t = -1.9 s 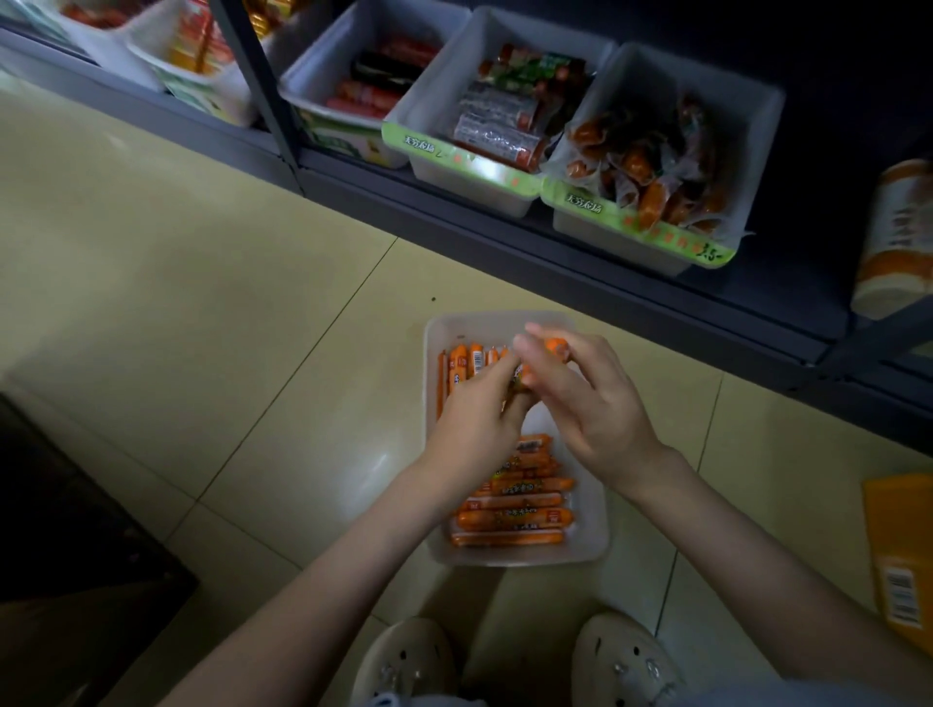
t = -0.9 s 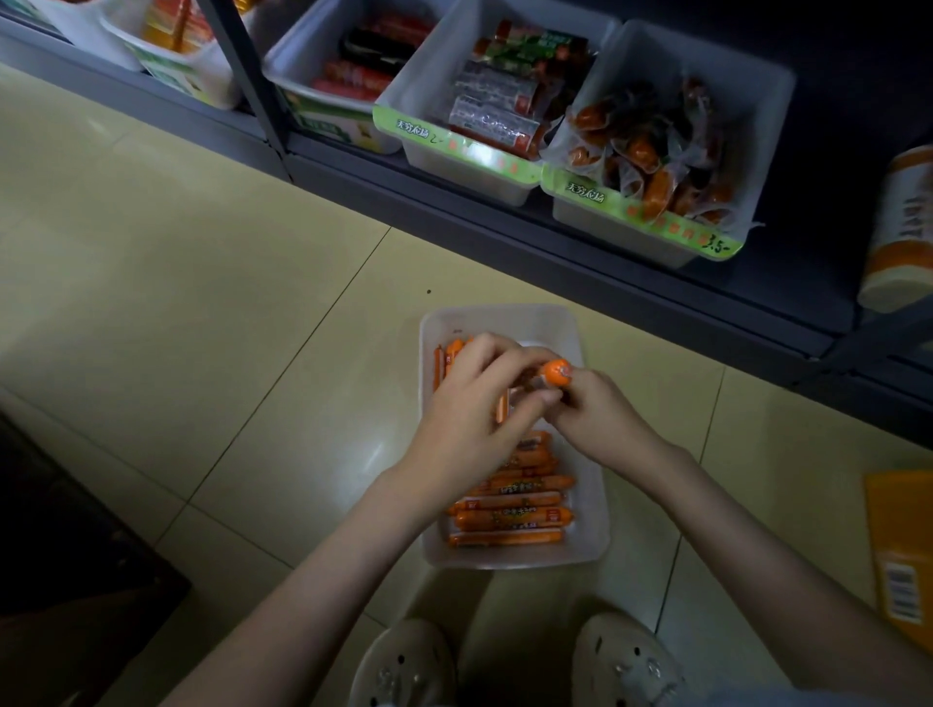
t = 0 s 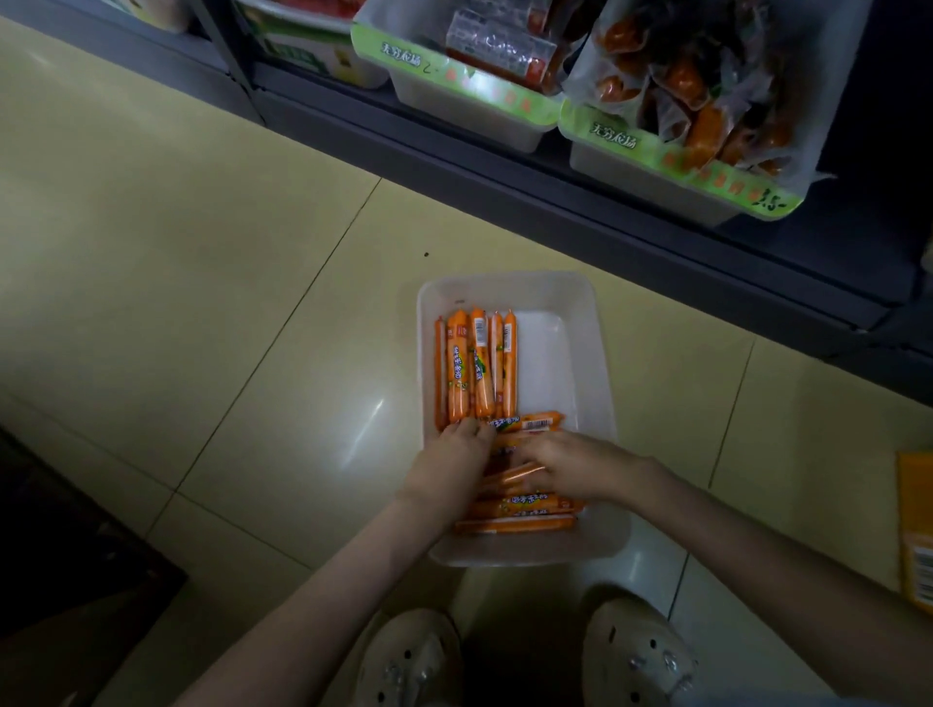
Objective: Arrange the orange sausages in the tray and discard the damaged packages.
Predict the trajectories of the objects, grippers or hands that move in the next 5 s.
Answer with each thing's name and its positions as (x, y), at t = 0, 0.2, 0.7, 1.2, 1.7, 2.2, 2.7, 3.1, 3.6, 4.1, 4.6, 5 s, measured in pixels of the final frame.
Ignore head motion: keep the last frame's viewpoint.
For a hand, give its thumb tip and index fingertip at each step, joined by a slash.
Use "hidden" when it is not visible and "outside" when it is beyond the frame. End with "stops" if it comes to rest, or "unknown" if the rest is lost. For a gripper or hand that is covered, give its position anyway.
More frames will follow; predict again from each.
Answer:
orange wrapped sausage: (510, 364) (510, 364) (531, 357) (512, 356) (540, 326) (532, 325) (542, 359) (512, 373) (490, 379) (522, 519) stops
orange wrapped sausage: (497, 364) (497, 364) (497, 364) (497, 364) (497, 364) (497, 364) (497, 364) (497, 364) (497, 364) (497, 364) (518, 361) (535, 365)
left hand: (490, 458)/(498, 429) (493, 450)/(502, 425) (498, 466)/(512, 414) (458, 335)/(451, 317) (474, 331)/(481, 320) (451, 324)/(457, 308) (537, 367)/(529, 317) (496, 350)/(527, 358) (499, 367)/(503, 372) (513, 456)/(504, 427) (451, 361)/(438, 352) (463, 344)/(466, 377)
right hand: (521, 485)/(509, 470) (500, 447)/(518, 443) (518, 388)/(518, 388) (553, 379)/(537, 359) (649, 323)/(616, 309) (626, 346)/(616, 292) (555, 363)/(558, 323) (552, 411)/(529, 356) (539, 425)/(514, 381) (511, 391)/(485, 371) (542, 369)/(536, 357) (576, 362)/(569, 351)

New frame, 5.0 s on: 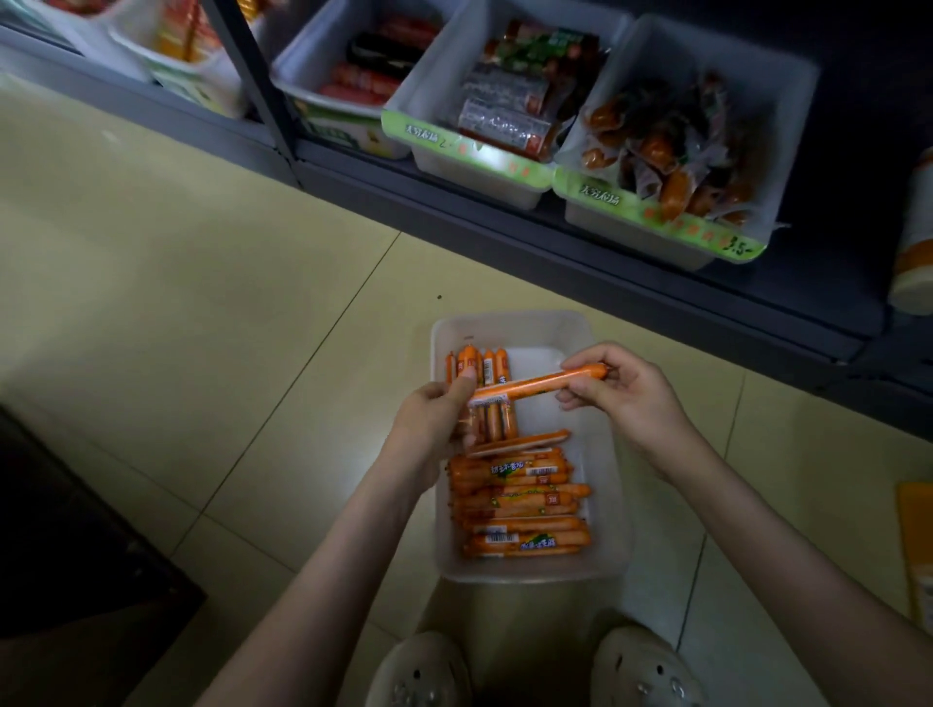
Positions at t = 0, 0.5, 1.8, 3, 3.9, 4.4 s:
orange wrapped sausage: (535, 385) (526, 379) (504, 339) hidden hidden hidden
orange wrapped sausage: (506, 402) (506, 402) (506, 402) (506, 402) (548, 361) (560, 354)
left hand: (472, 368)/(474, 398) (505, 384)/(502, 372) (551, 361)/(549, 358) (491, 465)/(493, 441) (539, 372)/(515, 356) (548, 368)/(560, 335)
right hand: (572, 383)/(564, 371) (575, 369)/(573, 386) (537, 365)/(520, 328) (516, 424)/(494, 404) (557, 341)/(547, 338) (571, 367)/(534, 351)

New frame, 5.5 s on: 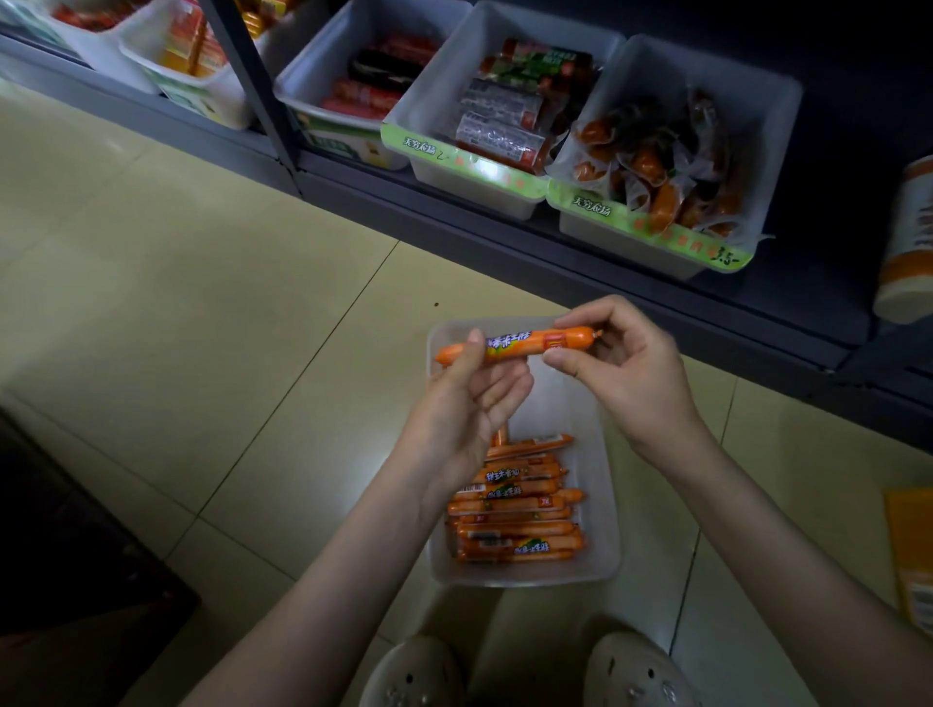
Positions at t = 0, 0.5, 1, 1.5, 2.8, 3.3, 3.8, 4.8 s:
orange wrapped sausage: (516, 344) (532, 355) (520, 350) (526, 373) hidden hidden hidden hidden
orange wrapped sausage: (486, 388) (486, 388) (486, 388) (486, 388) (517, 385) (544, 285) (538, 190) (572, 254)
left hand: (480, 328)/(509, 344) (538, 373)/(535, 352) (472, 333)/(492, 337) (479, 378)/(482, 363) (493, 427)/(493, 375) (535, 300)/(535, 279) (575, 233)/(577, 202) (579, 279)/(582, 261)
right hand: (540, 355)/(558, 324) (519, 366)/(520, 330) (547, 364)/(555, 344) (559, 387)/(559, 359) (538, 377)/(540, 372) (543, 286)/(528, 249) (577, 220)/(554, 170) (604, 276)/(598, 184)

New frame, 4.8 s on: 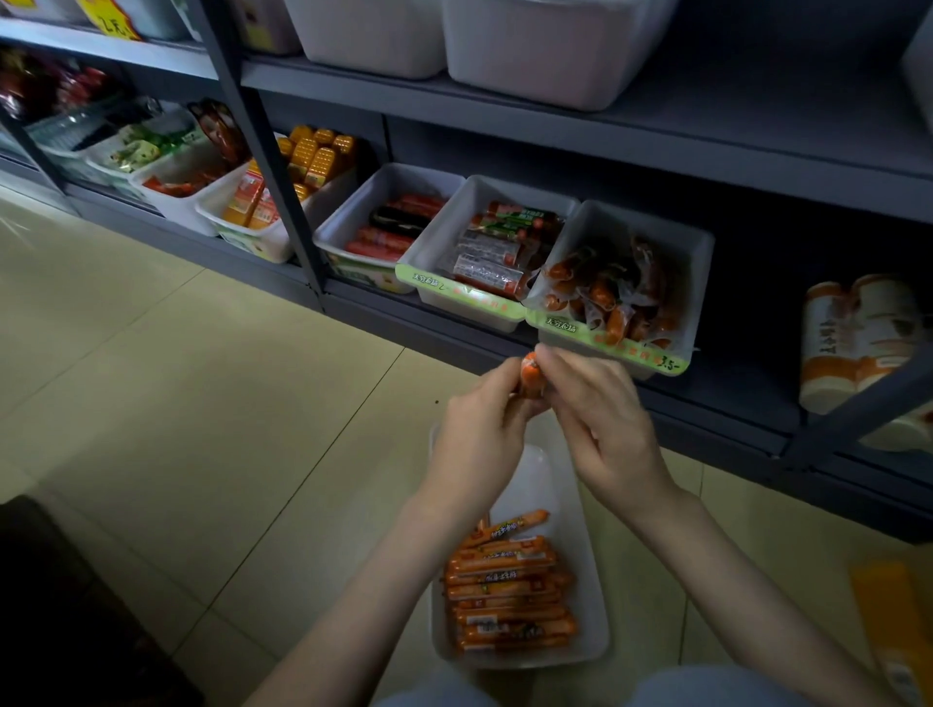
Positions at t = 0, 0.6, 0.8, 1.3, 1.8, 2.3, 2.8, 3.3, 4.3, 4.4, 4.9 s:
orange wrapped sausage: (531, 378) (536, 388) (535, 408) (514, 528) hidden hidden hidden hidden hidden hidden hidden
orange wrapped sausage: (480, 490) (480, 490) (480, 490) (480, 490) (480, 490) (517, 479) (496, 439) (511, 418) (470, 386) (491, 390) (510, 432)
left hand: (539, 391)/(540, 380) (515, 390)/(422, 333) (535, 418)/(534, 387) (506, 523)/(509, 510) (513, 560)/(512, 525) (460, 528)/(471, 491) (493, 453)/(487, 441) (510, 424)/(505, 409) (471, 368)/(493, 373) (458, 374)/(491, 392) (489, 439)/(514, 475)
right hand: (552, 391)/(540, 340) (550, 391)/(551, 367) (523, 410)/(526, 389) (530, 521)/(525, 512) (511, 517)/(480, 483) (510, 501)/(506, 497) (486, 436)/(494, 425) (515, 412)/(517, 389) (535, 401)/(529, 387) (544, 398)/(547, 375) (531, 399)/(517, 393)

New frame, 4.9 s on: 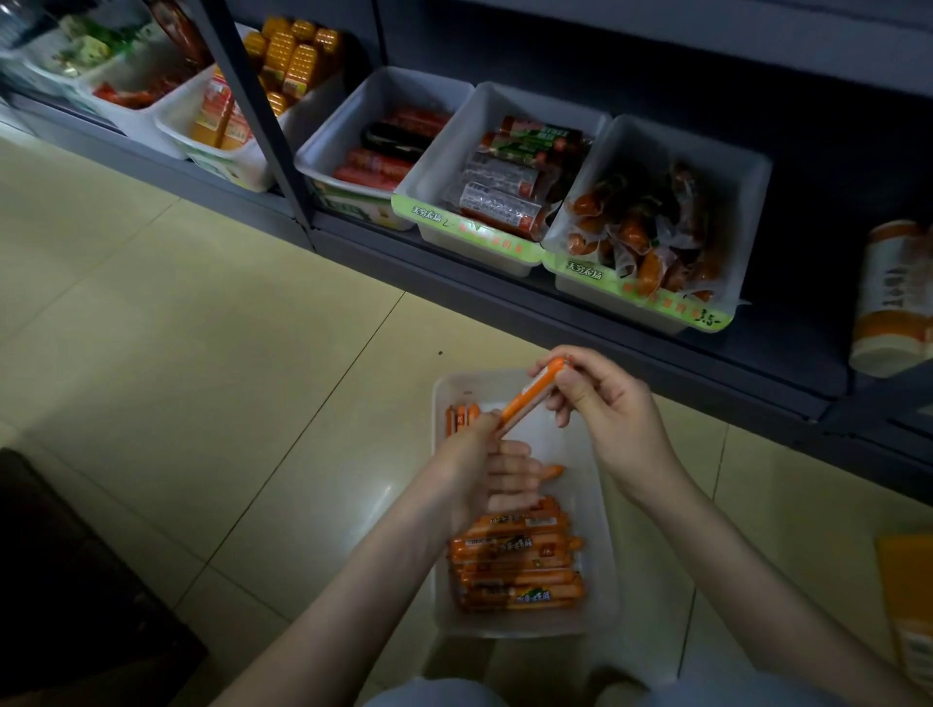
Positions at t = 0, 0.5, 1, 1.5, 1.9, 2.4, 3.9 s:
orange wrapped sausage: (525, 401) (524, 396) (502, 384) (525, 402) (506, 496) hidden hidden
orange wrapped sausage: (474, 444) (474, 444) (474, 444) (474, 444) (474, 444) (499, 444) (509, 405)
left hand: (501, 408)/(529, 450) (522, 402)/(519, 389) (485, 367)/(495, 354) (509, 412)/(533, 418) (453, 462)/(445, 415) (448, 458)/(441, 422) (517, 419)/(512, 408)
right hand: (554, 368)/(538, 360) (527, 404)/(520, 373) (533, 393)/(533, 377) (517, 404)/(512, 384) (504, 514)/(489, 487) (481, 467)/(488, 461) (506, 406)/(497, 372)

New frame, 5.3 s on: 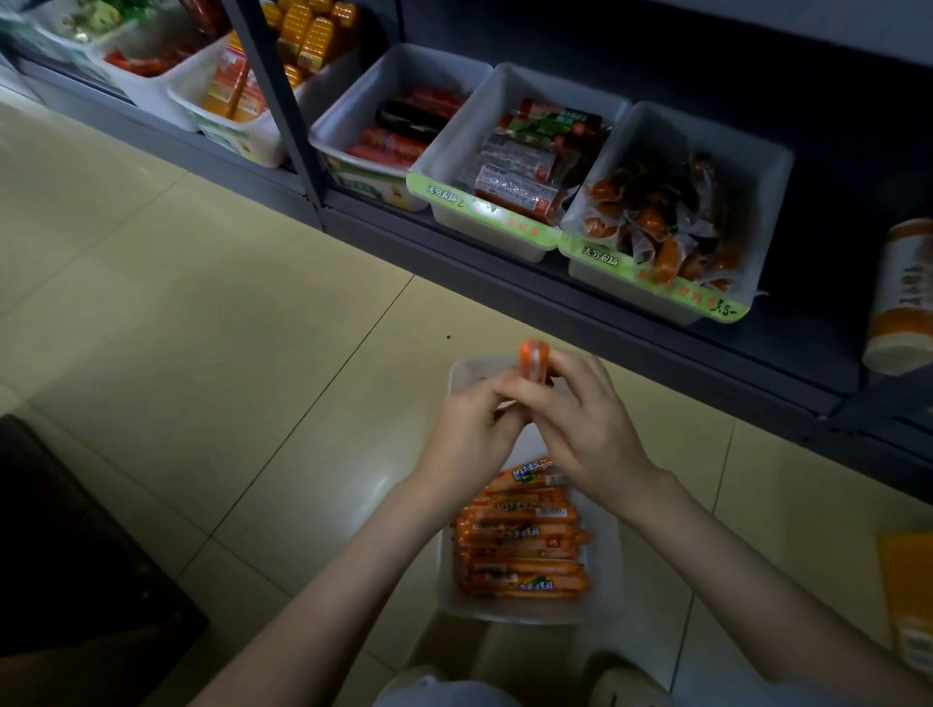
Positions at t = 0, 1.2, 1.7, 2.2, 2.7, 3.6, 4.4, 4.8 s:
orange wrapped sausage: hidden (499, 428) (504, 412) (551, 339) (580, 349) (556, 337) (599, 359) (582, 358)
left hand: (529, 392)/(538, 392) (460, 428)/(443, 398) (478, 411)/(490, 382) (519, 360)/(509, 345) (529, 383)/(549, 343) (565, 345)/(590, 352) (586, 373)/(603, 362) (564, 370)/(582, 355)
right hand: (524, 390)/(499, 364) (479, 441)/(489, 440) (495, 423)/(503, 390) (567, 315)/(557, 316) (601, 332)/(644, 332) (550, 406)/(524, 338) (599, 355)/(562, 337) (577, 361)/(541, 338)

